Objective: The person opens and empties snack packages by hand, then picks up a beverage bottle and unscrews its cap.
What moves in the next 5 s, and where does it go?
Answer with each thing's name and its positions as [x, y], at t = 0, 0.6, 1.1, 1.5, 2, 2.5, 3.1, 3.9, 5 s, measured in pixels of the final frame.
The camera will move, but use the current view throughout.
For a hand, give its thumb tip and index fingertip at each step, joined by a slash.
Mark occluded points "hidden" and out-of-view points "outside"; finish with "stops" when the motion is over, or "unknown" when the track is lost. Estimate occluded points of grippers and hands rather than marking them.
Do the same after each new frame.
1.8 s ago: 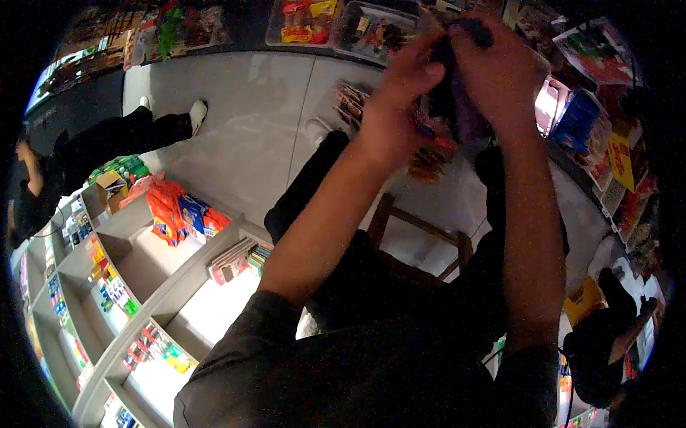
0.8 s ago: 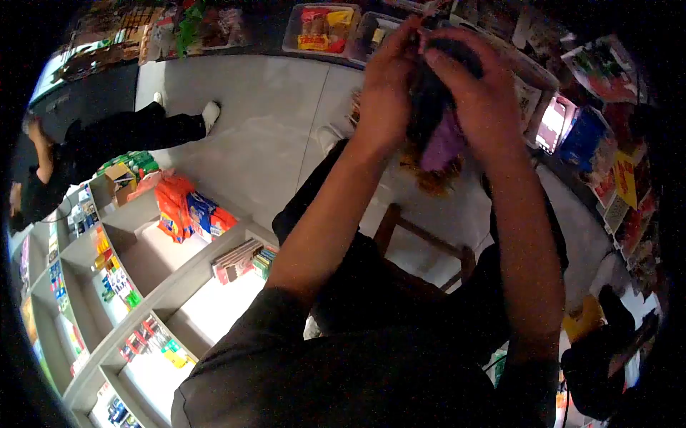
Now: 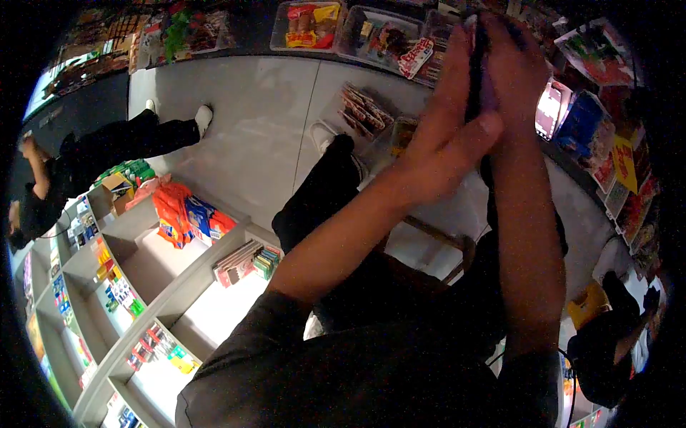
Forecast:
purple and gray cleaning cloth: [481, 75] [459, 61] [384, 120] [464, 74] [403, 110] [417, 96] [390, 109] [379, 103] [436, 122]
dark jerky packet with red-white label: [469, 64] [411, 50] [368, 45] [440, 112] [357, 72] [388, 106] [355, 78] [366, 43] [385, 49]
left hand: [502, 128]/[458, 37] [457, 87]/[448, 45] [319, 29]/[367, 8] [411, 76]/[448, 42] [319, 36]/[376, 7] [364, 38]/[413, 35] [310, 35]/[363, 15] [304, 33]/[347, 3] [363, 73]/[376, 42]
right hand: [486, 21]/[495, 17] [470, 13]/[473, 8] [361, 78]/[368, 60] [486, 19]/[495, 11] [381, 71]/[384, 54] [411, 55]/[414, 43] [373, 91]/[374, 73] [368, 89]/[369, 65] [387, 64]/[408, 45]

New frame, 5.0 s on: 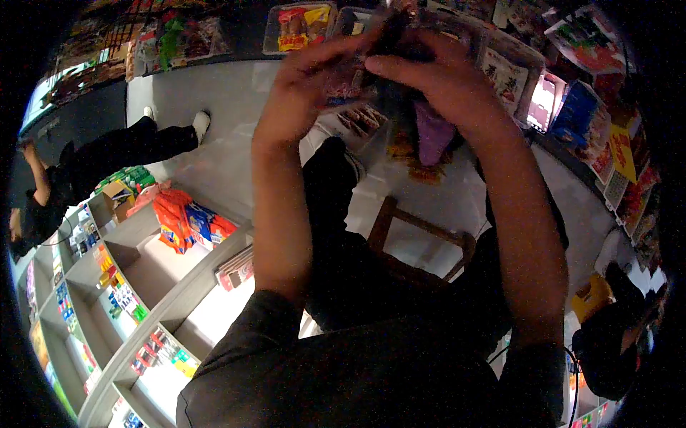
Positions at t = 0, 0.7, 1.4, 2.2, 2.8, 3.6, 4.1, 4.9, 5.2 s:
purple and gray cleaning cloth: [423, 118] [426, 171] [430, 168] [418, 172] [429, 163] [434, 145] [435, 149] [464, 127] [469, 129]
dark jerky packet with red-white label: [370, 48] [331, 73] [341, 125] [349, 123] [354, 124] [353, 116] hidden hidden hidden
stack of jerky packets: [360, 121] [360, 121] [360, 121] [360, 121] [360, 121] [367, 119] [374, 132] [376, 114] [366, 119]
left hand: [348, 73]/[361, 41] [313, 80]/[315, 64] [331, 126]/[329, 124] [338, 128]/[340, 124] [361, 154]/[367, 139] [351, 118]/[346, 107] [361, 138]/[351, 136] [362, 121]/[354, 106] [354, 129]/[347, 119]
right hand: [371, 63]/[393, 43] [384, 138]/[394, 122] [387, 130]/[396, 116] [373, 139]/[382, 127] [378, 124]/[387, 111] [403, 102]/[413, 85] [408, 114]/[413, 83] [449, 65]/[452, 82] [451, 64]/[450, 67]

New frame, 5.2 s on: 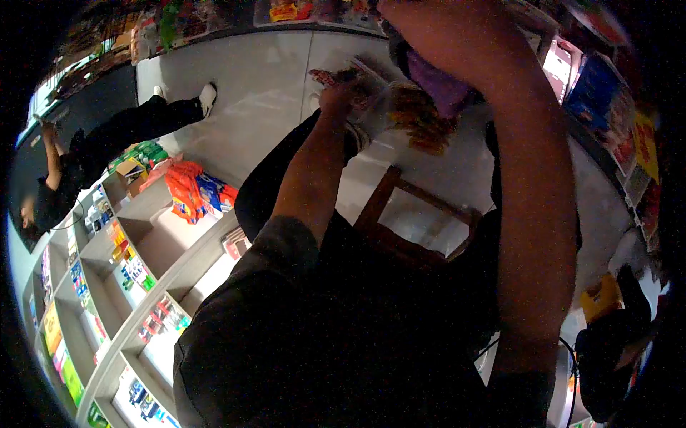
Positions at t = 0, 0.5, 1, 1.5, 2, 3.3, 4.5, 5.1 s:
purple and gray cleaning cloth: [434, 81] [419, 94] [412, 93] [405, 97] [382, 35] [378, 49] [425, 57] [411, 96]
stack of jerky packets: [343, 83] [351, 77] [348, 71] [345, 54] [349, 49] [342, 58] [311, 69] [311, 69]
left hand: [353, 96]/[346, 86] [350, 94]/[344, 83] [352, 86]/[347, 72] [362, 71]/[355, 59] [342, 71]/[352, 71] [343, 74]/[355, 74] [309, 62]/[316, 66] [406, 29]/[394, 16]
right hand: [395, 4]/[405, 11] [384, 15]/[392, 11] [369, 18]/[382, 9] [368, 26]/[381, 14] [366, 35]/[380, 24] [367, 50]/[380, 40] [387, 14]/outside [358, 149]/[363, 138]

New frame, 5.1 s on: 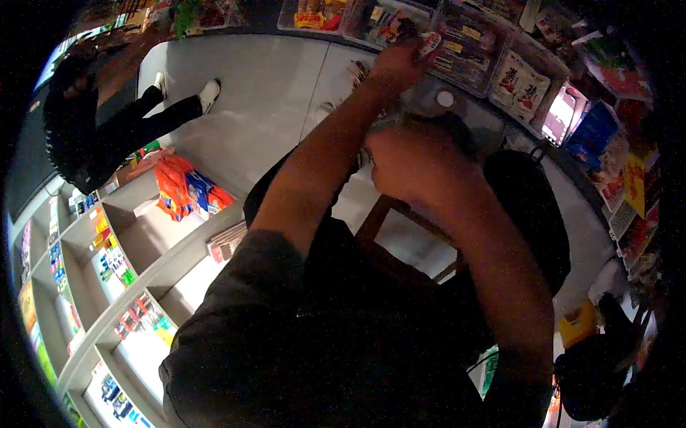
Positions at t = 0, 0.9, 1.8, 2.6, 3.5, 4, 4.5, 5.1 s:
purple and gray cleaning cloth: [442, 128] [341, 57] [389, 37] hidden [361, 93] [404, 60] [369, 75] [393, 90]
dark jerky packet with red-white label: [420, 41] hidden hidden [474, 4] [301, 31] [355, 59] [362, 58] [370, 56]
left hand: [432, 59]/[421, 44] [353, 22]/[383, 16] [363, 21]/[402, 19] [419, 39]/[461, 16] [271, 11]/outside [323, 10]/outside outside outside
right hand: [386, 171]/[388, 161] [346, 60]/[349, 6] [393, 18]/outside outside [350, 67]/[354, 44] [413, 11]/outside [374, 25]/[387, 12] [392, 29]/[394, 22]

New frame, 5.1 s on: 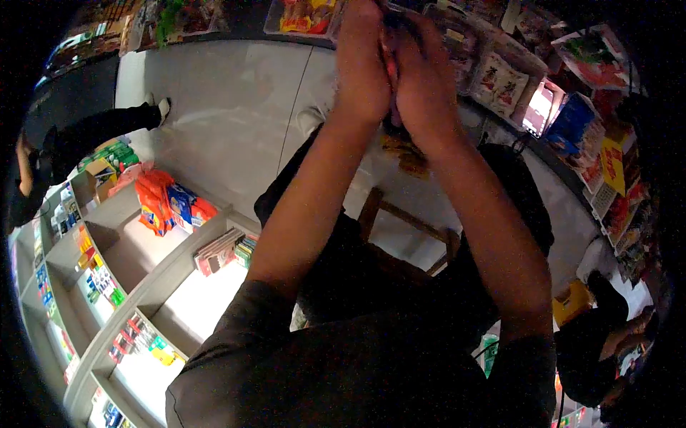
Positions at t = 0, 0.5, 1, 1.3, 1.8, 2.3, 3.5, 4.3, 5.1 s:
purple and gray cleaning cloth: [396, 91] [401, 71] [407, 51] [444, 25] [442, 34] [390, 100] [450, 61] [440, 65] [441, 72]
dark jerky packet with red-white label: [388, 59] [466, 52] [396, 46] [407, 40] [429, 28] [355, 18] [293, 72] [329, 92] [353, 86]
stack of jerky packets: [344, 92] [344, 92] [344, 92] [344, 92] [344, 92] [344, 92] [344, 92] [344, 92] [368, 97]
left hand: [365, 1]/outside [471, 67]/outside [376, 15]/outside [420, 41]/outside [446, 71]/[423, 1] [394, 27]/outside [316, 87]/[276, 36] [330, 99]/[312, 75] [363, 114]/[354, 97]
right hand: [398, 34]/[396, 27] [469, 24]/[453, 15] [404, 46]/[416, 24] [424, 39]/[427, 18] [448, 30]/[453, 10] [398, 30]/[386, 17] [475, 7]/[452, 4] [464, 2]/outside outside/[440, 0]

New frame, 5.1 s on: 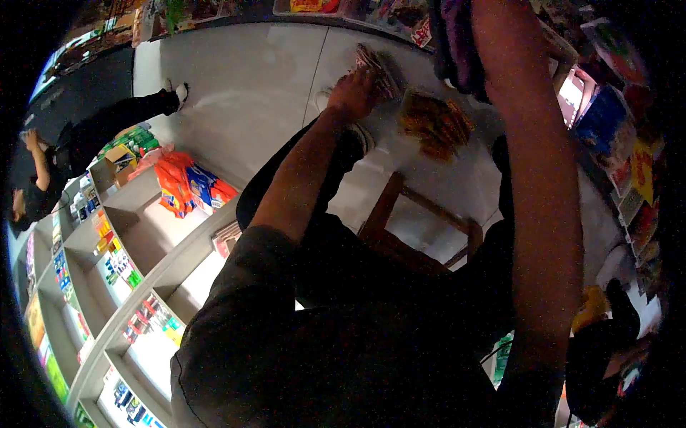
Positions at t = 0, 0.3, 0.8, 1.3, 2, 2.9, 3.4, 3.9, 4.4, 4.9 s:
purple and gray cleaning cloth: [456, 45] [451, 45] [450, 51] [444, 42] [445, 46] [431, 41] [441, 47] [434, 40] [414, 43] [395, 206]
left hand: [381, 95]/[371, 78] [375, 91]/[368, 72] [349, 69]/[361, 56] [348, 68]/[357, 65] [344, 76]/[356, 65] [335, 69]/[340, 60] [354, 104]/[365, 94] [363, 89]/[373, 85] [363, 78]/[363, 64] [429, 27]/outside
right hand: outside outside outside outside outside outside outside outside outside [383, 183]/[386, 172]

